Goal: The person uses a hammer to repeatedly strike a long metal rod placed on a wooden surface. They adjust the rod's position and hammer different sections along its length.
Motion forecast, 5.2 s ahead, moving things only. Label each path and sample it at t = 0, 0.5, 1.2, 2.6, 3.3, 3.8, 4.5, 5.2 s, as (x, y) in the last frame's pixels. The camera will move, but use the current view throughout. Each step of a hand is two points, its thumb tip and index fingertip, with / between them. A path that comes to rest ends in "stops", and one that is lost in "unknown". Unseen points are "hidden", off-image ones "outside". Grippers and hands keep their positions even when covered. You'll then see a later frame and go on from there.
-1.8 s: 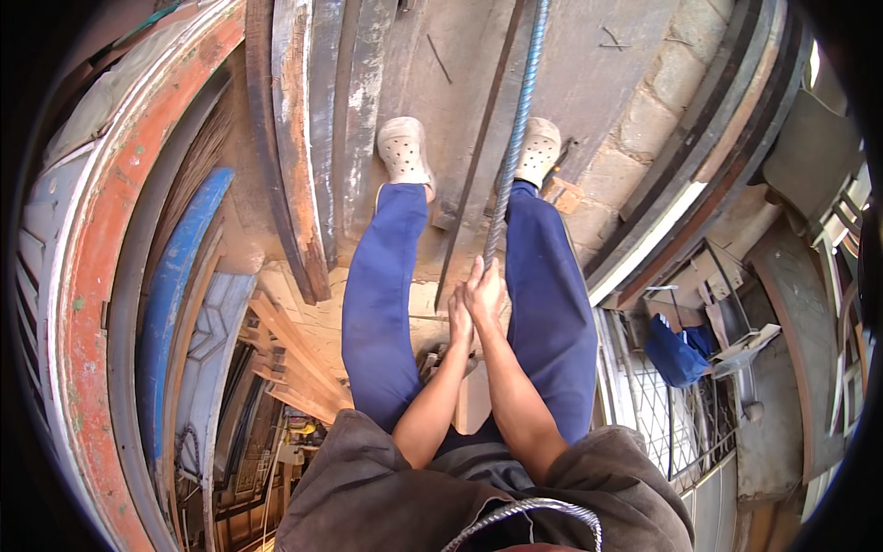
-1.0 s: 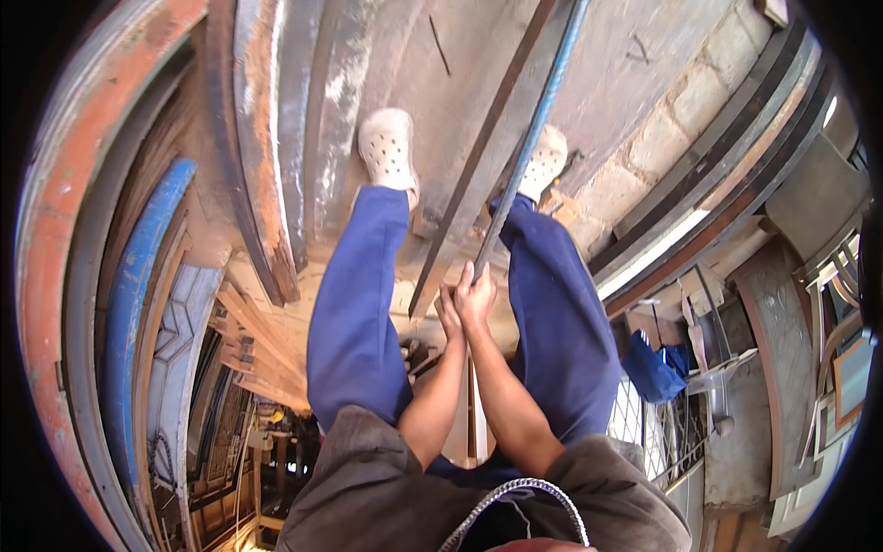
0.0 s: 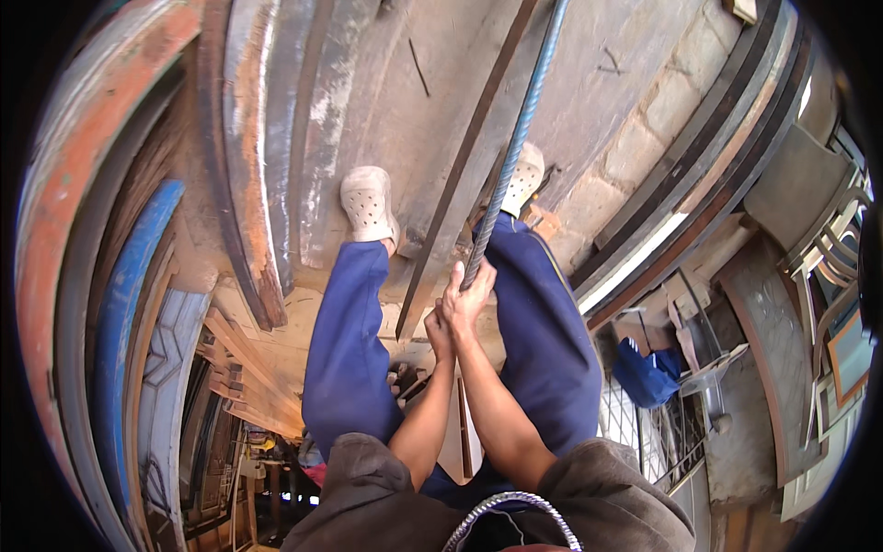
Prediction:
blue ribbed rebar crowbar: (517, 145) (522, 155) (527, 147) (517, 112) (578, 204) (602, 209) (606, 133) (554, 186)
left hand: (444, 296)/(454, 307) (429, 290)/(421, 276) (433, 271)/(426, 256) (452, 257)/(441, 250) (539, 433)/(531, 401) (554, 475)/(541, 442) (654, 305)/(631, 302) (569, 94)/(560, 116)
right hand: (460, 259)/(483, 250) (444, 253)/(483, 237) (443, 238)/(466, 224) (453, 216)/(466, 220) (526, 323)/(532, 334) (612, 292)/(612, 290) outside (596, 88)/(617, 98)

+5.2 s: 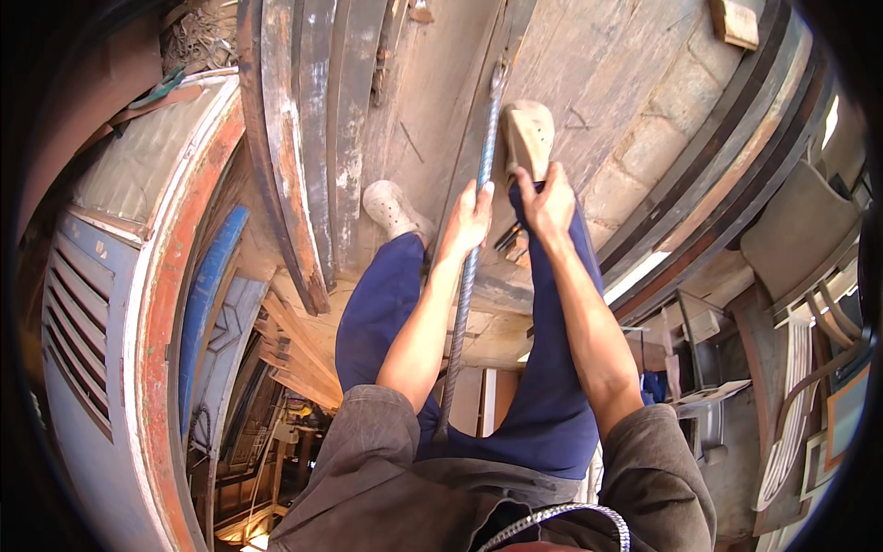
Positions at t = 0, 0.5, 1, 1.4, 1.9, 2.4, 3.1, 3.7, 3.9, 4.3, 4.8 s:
blue ribbed rebar crowbar: (472, 255) (459, 266) (461, 263) (460, 269) (458, 265) (450, 263) (467, 222) (476, 230) (519, 267) (494, 389) (519, 407)
small reddish wood block: (521, 142) (508, 131) (495, 122) (485, 115) (478, 122) (489, 111) stops
left hand: (488, 186)/(489, 199) (481, 191)/(483, 205) (482, 186)/(479, 197) (482, 188)/(480, 202) (480, 186)/(476, 199) (480, 178)/(472, 182) (460, 285)/(456, 282) (453, 299)/(456, 301) (477, 362)/(474, 355) (448, 461)/(432, 431) (438, 454)/(442, 441)
right hand: (521, 170)/(546, 173) (472, 133)/(501, 144) (475, 124)/(509, 131) (471, 122)/(504, 126) (490, 114)/(511, 115) (420, 346)/(436, 338) (440, 323)/(442, 323) (433, 334)/(435, 326) (442, 379)/(453, 367) (500, 411)/(501, 421) (531, 423)/(533, 433)

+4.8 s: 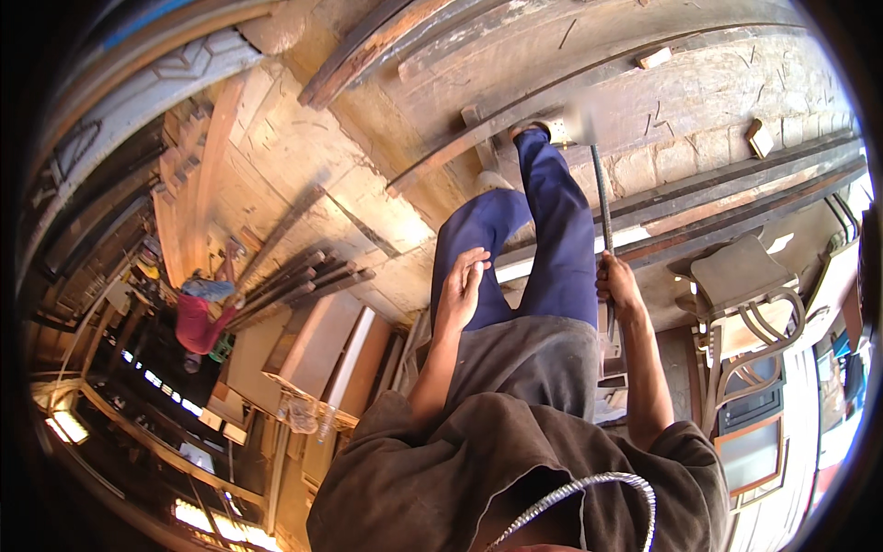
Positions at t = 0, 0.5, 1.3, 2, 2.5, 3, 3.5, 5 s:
blue ribbed rebar crowbar: (606, 228) (570, 247) (559, 185) (525, 184) (586, 240) (548, 232) (524, 229) (480, 253)
long dark wooden plank: (573, 86) (573, 86) (573, 86) (573, 86) (573, 86) (573, 86) (573, 86) (484, 120)
left hand: (477, 263)/(481, 251) (444, 290)/(450, 281) (585, 290)/(590, 279) (569, 282)/(583, 270) (582, 233)/(602, 237) (544, 234)/(559, 239) (522, 236)/(535, 235) (481, 259)/(489, 257)
right hand: (605, 253)/(603, 266) (600, 308)/(614, 311) (617, 222)/(625, 214) (571, 203)/(575, 195) (653, 301)/(652, 282) (665, 74)/(682, 90) (647, 55)/(664, 56) (453, 157)/(445, 137)

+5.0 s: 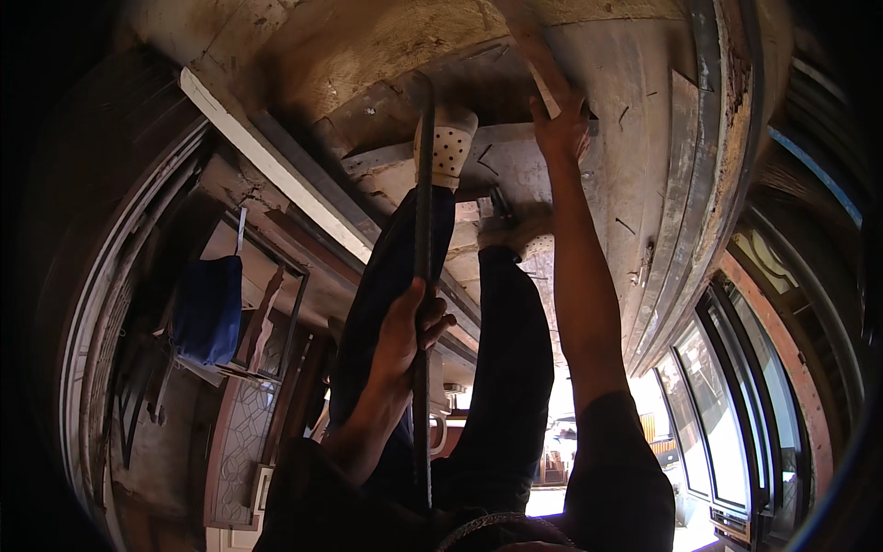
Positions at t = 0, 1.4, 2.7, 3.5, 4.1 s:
blue ribbed rebar crowbar: (424, 262) (553, 242) (575, 239) (596, 200) (579, 193)
long dark wooden plank: (577, 145) (585, 208) stops
left hand: (416, 275)/(436, 298) (550, 219)/(563, 236) (520, 70)/(480, 47) (507, 6)/outside (494, 17)/outside
right hand: (538, 96)/(574, 90) (551, 414)/(573, 380) (589, 428)/(602, 405) (624, 391)/(635, 362) (612, 341)/(623, 313)

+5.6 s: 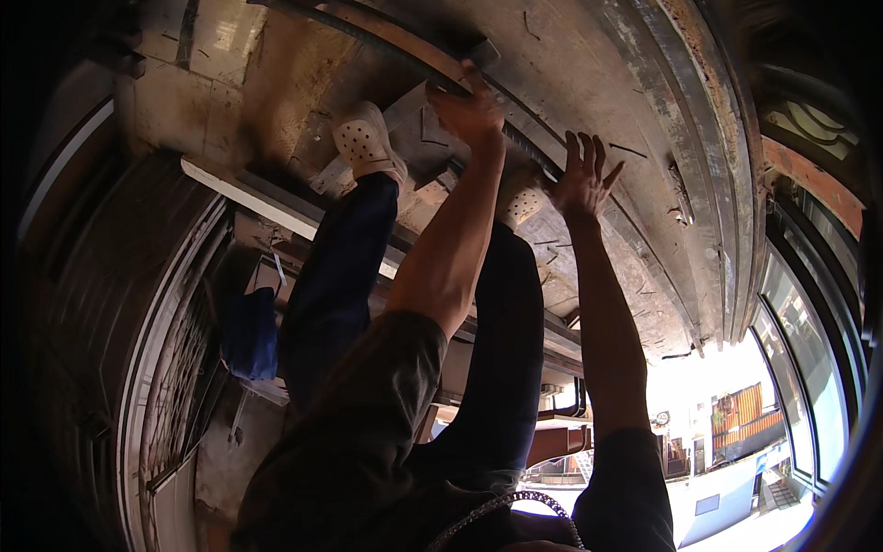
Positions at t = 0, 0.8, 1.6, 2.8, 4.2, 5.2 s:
blue ribbed rebar crowbar: (508, 131) (423, 95) (611, 175) (569, 116) stops
long dark wooden plank: (552, 145) (552, 145) (552, 145) (503, 106) (487, 130) (509, 106)
left hand: (465, 61)/(429, 82) (442, 84)/(436, 97) (518, 176)/(506, 151) (335, 7)/(323, 7) (300, 39)/(330, 18) (465, 76)/(464, 65)
right hand: (534, 170)/(571, 129) (522, 154)/(517, 134) (617, 239)/(622, 249) (577, 154)/(583, 161) (537, 176)/(563, 173) (545, 154)/(576, 145)

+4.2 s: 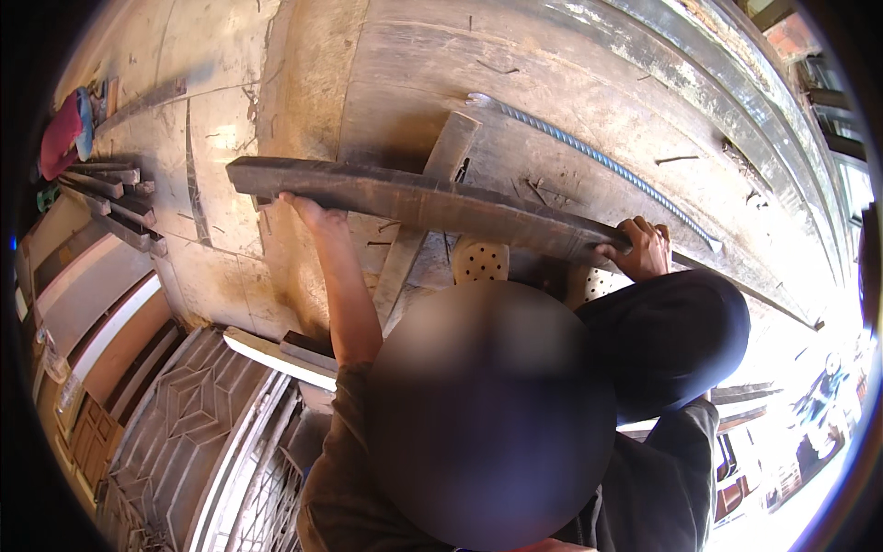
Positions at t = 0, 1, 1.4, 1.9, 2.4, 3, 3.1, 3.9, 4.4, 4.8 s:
blue ribbed rebar crowbar: (600, 156) (600, 156) (600, 156) (600, 156) (600, 156) (600, 156) (600, 156) (600, 156) (579, 133) (632, 18)
long dark wooden plank: (517, 222) (524, 182) (518, 180) (524, 183) (526, 183) (527, 181) (526, 180) (500, 170) stops
left hand: (278, 195)/(302, 164) (448, 164)/(440, 152) (451, 175)/(446, 165) (456, 167)/(451, 158) (452, 166)/(446, 161) (454, 171)/(447, 167) (454, 171)/(448, 168) (475, 214)/(458, 195) (545, 256)/(537, 230) (660, 157)/(669, 112)
right hand: (598, 249)/(624, 231) (594, 218)/(621, 187) (592, 218)/(621, 188) (595, 218)/(623, 189) (593, 219)/(620, 189) (595, 219)/(624, 191) (595, 219)/(624, 191) (637, 171)/(646, 171) (646, 177)/(651, 164) (698, 146)/(697, 140)

